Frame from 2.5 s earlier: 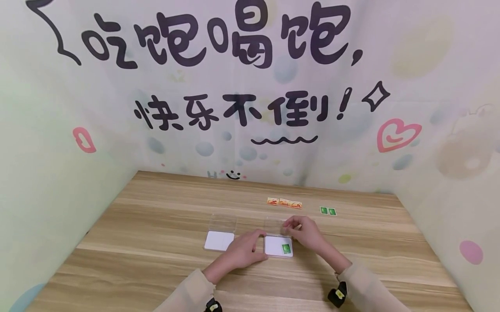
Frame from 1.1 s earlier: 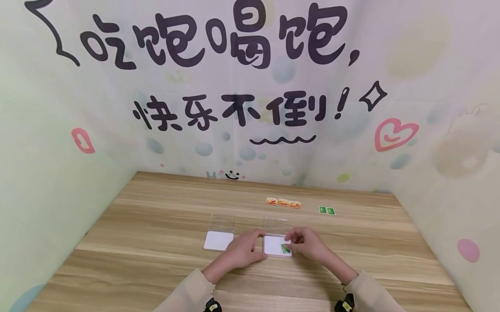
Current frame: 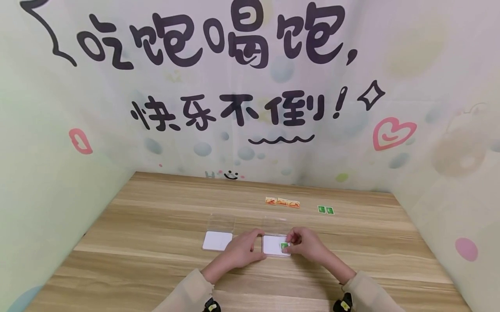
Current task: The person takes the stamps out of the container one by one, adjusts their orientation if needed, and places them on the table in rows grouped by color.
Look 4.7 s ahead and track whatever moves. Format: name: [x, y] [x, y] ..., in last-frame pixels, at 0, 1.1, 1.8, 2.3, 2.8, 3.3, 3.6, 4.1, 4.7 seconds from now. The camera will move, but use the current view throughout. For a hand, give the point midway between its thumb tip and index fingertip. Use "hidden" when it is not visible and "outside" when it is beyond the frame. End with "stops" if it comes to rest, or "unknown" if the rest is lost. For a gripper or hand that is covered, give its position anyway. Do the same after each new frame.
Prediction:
green stamp with white border: [284, 247] [284, 246] [286, 244] [287, 242] [288, 239] [291, 235] [292, 233] [293, 232] [296, 229]
right hand: [284, 246] [284, 243] [284, 240] [286, 238] [288, 235] [291, 232] [292, 231] [294, 228] [297, 226]

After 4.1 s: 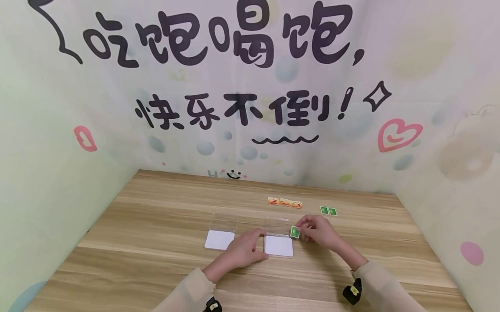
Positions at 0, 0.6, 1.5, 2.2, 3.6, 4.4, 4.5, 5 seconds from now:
green stamp with white border: [295, 232] [299, 229] [306, 225] [310, 222] [315, 215] [317, 211] stops
right hand: [296, 229] [299, 226] [306, 222] [310, 218] [316, 212] [319, 208] stops

